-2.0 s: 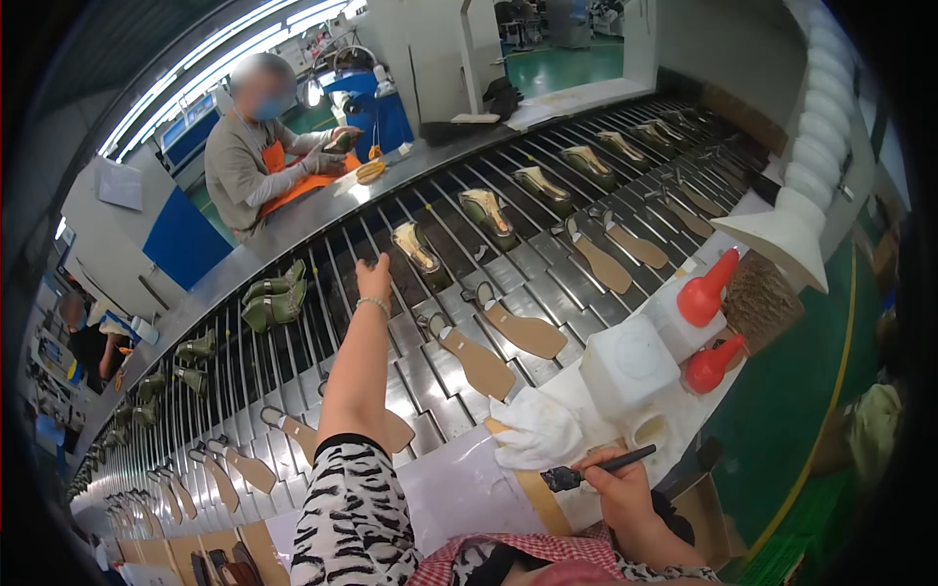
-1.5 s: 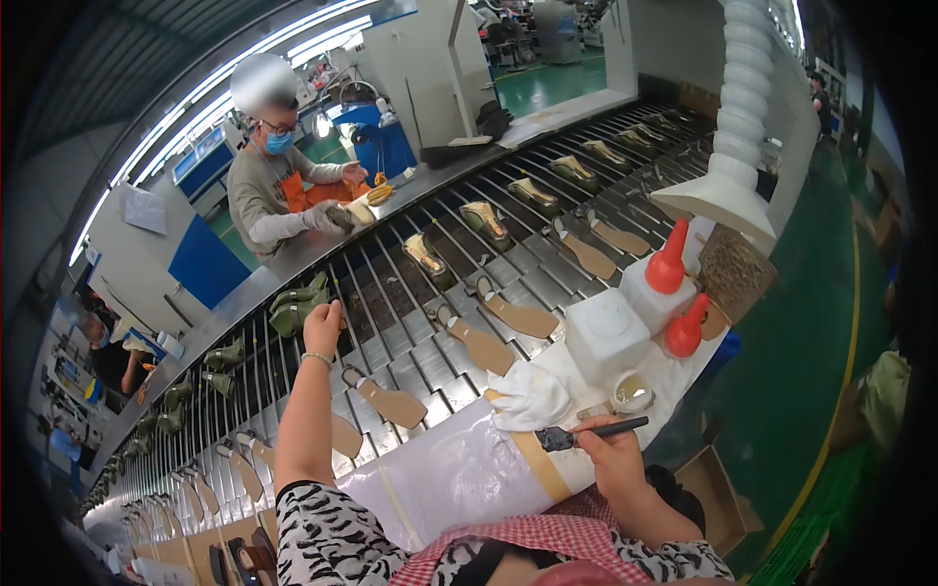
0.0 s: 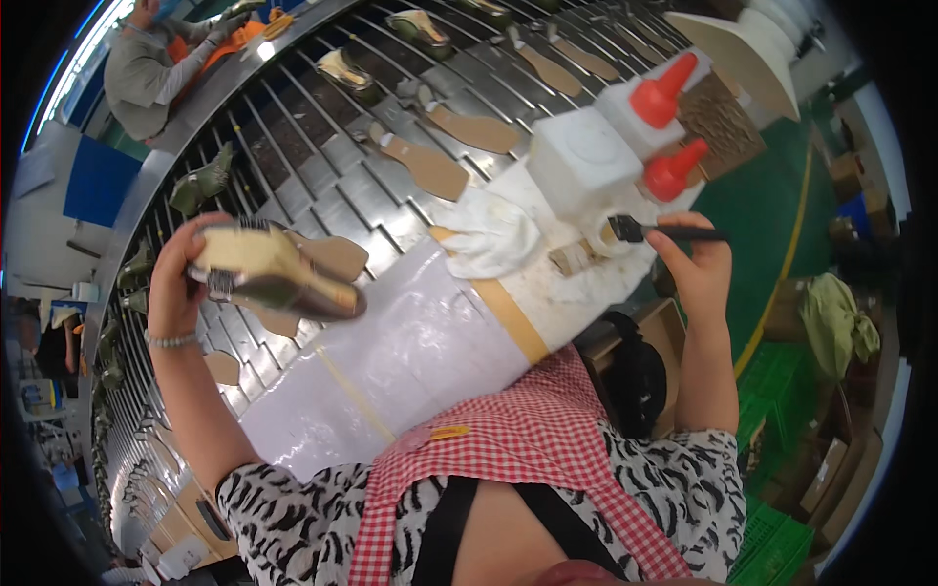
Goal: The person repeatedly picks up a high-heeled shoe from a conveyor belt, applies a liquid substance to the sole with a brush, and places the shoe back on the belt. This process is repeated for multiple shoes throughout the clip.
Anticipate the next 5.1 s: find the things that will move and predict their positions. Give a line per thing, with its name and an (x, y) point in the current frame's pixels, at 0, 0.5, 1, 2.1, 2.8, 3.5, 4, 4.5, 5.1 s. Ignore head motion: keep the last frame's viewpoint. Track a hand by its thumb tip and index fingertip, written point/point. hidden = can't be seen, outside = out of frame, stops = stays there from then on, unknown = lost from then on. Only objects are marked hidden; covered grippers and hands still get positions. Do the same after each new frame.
black-handled brush: (667, 231) (635, 217) (652, 224) (553, 378) (537, 410) (524, 370) (535, 397) (631, 303) (634, 228)
green high-heeled shoe: (276, 272) (354, 385) (344, 331) (457, 383) (458, 391) (451, 387) (457, 394) (455, 388) (381, 374)
left hand: (201, 234)/(225, 217) (359, 391)/(328, 347) (352, 354)/(343, 321) (480, 383)/(428, 343) (477, 388)/(430, 353) (458, 439)/(464, 381) (465, 447)/(473, 392) (457, 432)/(459, 377) (350, 385)/(390, 352)
right hand: (652, 239)/(659, 226) (628, 234)/(634, 217) (644, 235)/(647, 220) (535, 399)/(532, 373) (507, 431)/(509, 414) (502, 389)/(500, 363) (503, 423)/(501, 401) (614, 308)/(621, 285) (624, 243)/(628, 228)

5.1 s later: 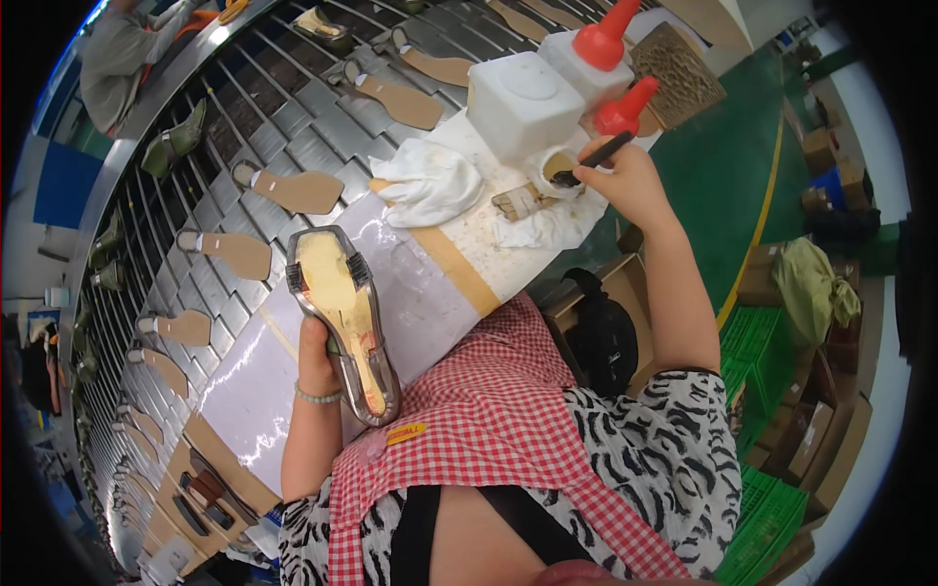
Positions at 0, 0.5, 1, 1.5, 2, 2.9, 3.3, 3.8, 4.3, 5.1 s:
black-handled brush: (594, 158) (587, 162) (553, 258) (473, 333) (479, 344) (431, 299) (444, 295) (463, 274) (493, 312) (454, 201)
green high-heeled shoe: (342, 319) (349, 320) (395, 307) (399, 318) (386, 315) (359, 363) (361, 363) (296, 332) (168, 74) (267, 58)
green high-heeled shoe: (174, 142) (174, 142) (174, 142) (174, 142) (174, 142) (174, 142) (174, 142) (174, 142) (174, 142) (188, 125)
left hand: (304, 321)/(348, 292) (300, 314)/(353, 292) (351, 284)/(393, 275) (367, 294)/(392, 278) (340, 299)/(373, 280) (404, 365)/(333, 335) (406, 371)/(330, 342) (312, 348)/(295, 305) (187, 85)/(186, 60) (190, 133)/(182, 114)
right hand: (584, 173)/(587, 159) (613, 161)/(603, 171) (558, 268)/(546, 247) (454, 361)/(448, 339) (463, 371)/(457, 346) (414, 316)/(411, 296) (416, 307)/(419, 292) (440, 300)/(439, 275) (470, 331)/(470, 306) (446, 215)/(455, 200)

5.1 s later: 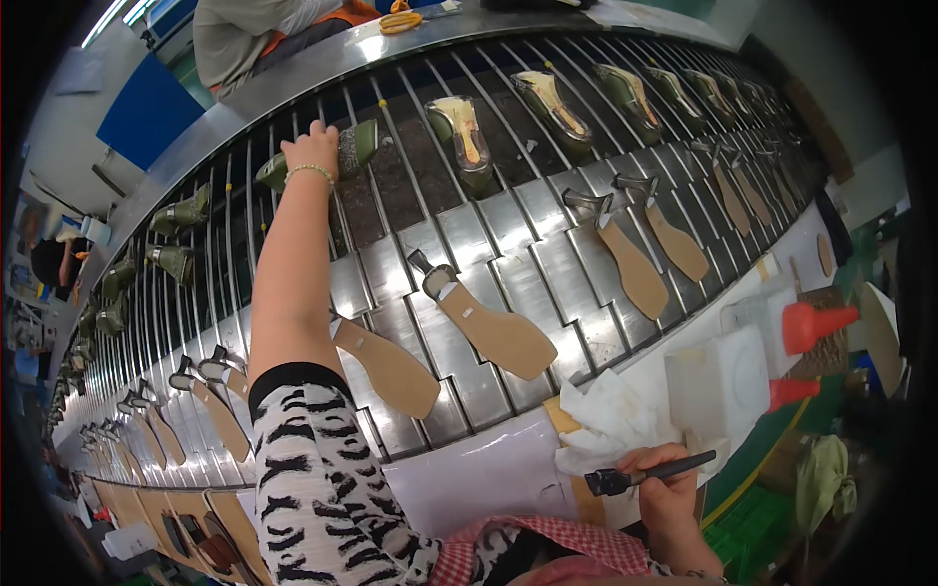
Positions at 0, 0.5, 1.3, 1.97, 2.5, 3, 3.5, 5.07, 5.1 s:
black-handled brush: (649, 472) (726, 496) (730, 436) (715, 426) outside outside outside (722, 441) (721, 441)
green high-heeled shoe: (325, 155) (240, 195) (340, 421) (416, 462) (491, 485) (491, 490) (443, 447) (410, 472) (410, 472)
left hand: (327, 170)/(323, 139) (212, 239)/(201, 200) (401, 559)/(373, 495) (504, 542)/(467, 508) (520, 539)/(497, 525) (514, 539)/(498, 530) outside/(489, 517) outside/(464, 507) outside/(465, 510)
right hand: (643, 486)/(646, 465) (720, 503)/(731, 486) (717, 450)/(725, 437) (734, 431)/(722, 434) outside outside outside/(634, 585) (708, 450)/(720, 436) (707, 450)/(718, 435)

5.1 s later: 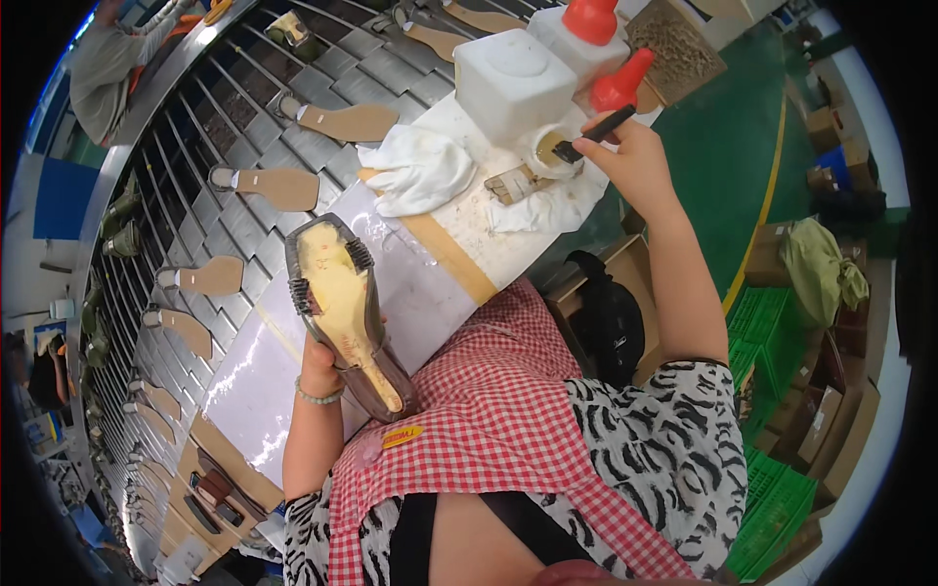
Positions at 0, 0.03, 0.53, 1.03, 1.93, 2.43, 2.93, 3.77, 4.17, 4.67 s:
black-handled brush: (594, 133) (592, 133) (607, 144) (598, 153) (469, 327) (471, 366) (467, 348) (456, 287) (432, 314) (441, 322)
green high-heeled shoe: (346, 314) (346, 313) (343, 314) (347, 315) (399, 312) (409, 320) (407, 321) (341, 373) (352, 379) (358, 380)
left hand: (316, 353)/(358, 286) (314, 354)/(358, 287) (308, 346)/(359, 281) (304, 339)/(365, 280) (349, 294)/(413, 272) (360, 296)/(424, 287) (358, 294)/(426, 278) (395, 370)/(309, 347) (412, 384)/(317, 362) (409, 394)/(322, 354)
right hand: (581, 145)/(591, 132) (578, 145)/(587, 131) (607, 140)/(602, 136) (604, 147)/(596, 150) (455, 357)/(445, 330) (453, 389)/(450, 368) (442, 368)/(445, 348) (431, 307)/(427, 285) (416, 331)/(411, 315) (416, 341)/(416, 326)

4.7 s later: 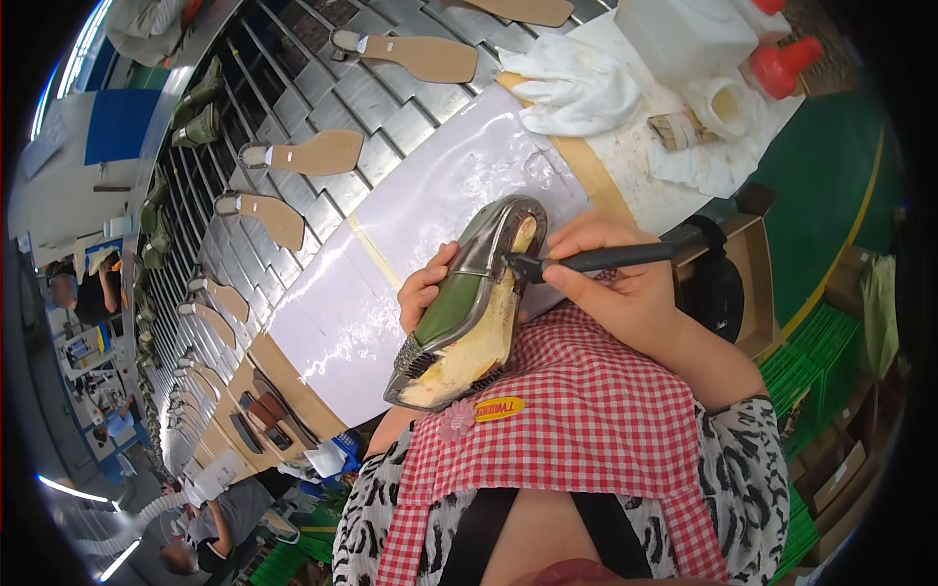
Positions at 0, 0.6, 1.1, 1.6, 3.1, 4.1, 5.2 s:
black-handled brush: (589, 261) (688, 275) (658, 136) (665, 149) (720, 170) (753, 126) (761, 129)
green high-heeled shoe: (469, 305) (267, 94) outside outside stops
green high-heeled shoe: (198, 95) (198, 95) (198, 95) (198, 95) (246, 95) (443, 261) (422, 323)
left hand: (519, 328)/(434, 270) (220, 124)/(229, 95) outside (264, 24)/(269, 30) (179, 101)/(185, 87) (384, 256)/(384, 226) (492, 327)/(418, 239)
right hand: (555, 276)/(561, 259) (650, 305)/(653, 263) (646, 153)/(645, 134) (654, 163)/(651, 141) (710, 176)/(715, 153) (746, 144)/(752, 133) (787, 141)/(773, 144)

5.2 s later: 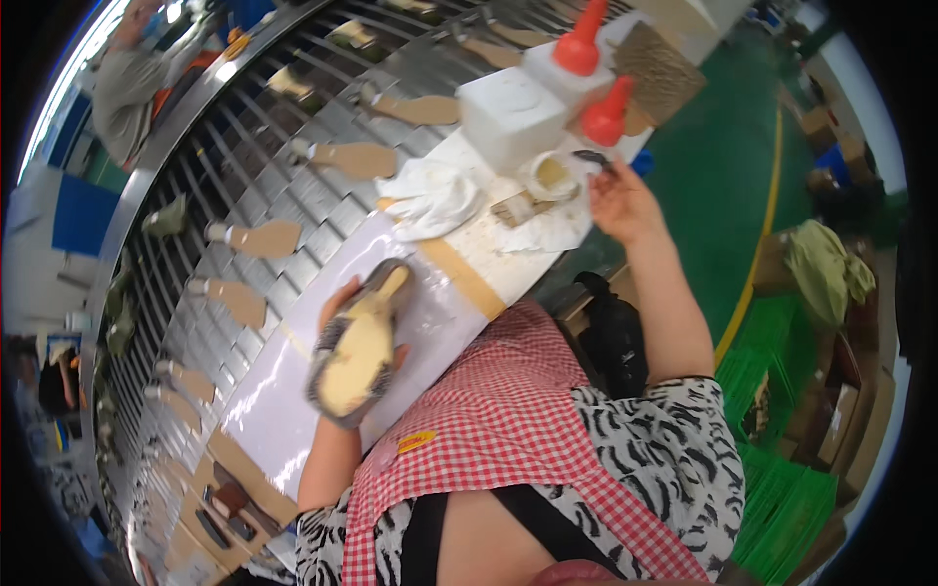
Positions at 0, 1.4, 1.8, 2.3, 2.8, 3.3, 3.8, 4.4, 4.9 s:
black-handled brush: (595, 160) (489, 268) (461, 280) (478, 328) (490, 330) (588, 158) (585, 170) (586, 164) (476, 345)
green high-heeled shoe: (359, 344) (335, 306) (405, 334) (416, 342) (424, 344) (372, 331) (351, 344) (366, 340) (395, 337)
left hand: (411, 347)/(350, 284) (359, 336)/(349, 293) (421, 377)/(420, 313) (429, 388)/(433, 331) (437, 393)/(445, 334) (363, 347)/(380, 311) (319, 349)/(355, 323) (315, 320)/(366, 307) (368, 312)/(393, 297)
right hand: (618, 158)/(607, 166) (485, 271)/(473, 255) (445, 296)/(442, 270) (452, 350)/(450, 329) (465, 354)/(464, 333) (574, 171)/(584, 157) (579, 173)/(582, 163) (608, 166)/(597, 168) (466, 373)/(457, 348)

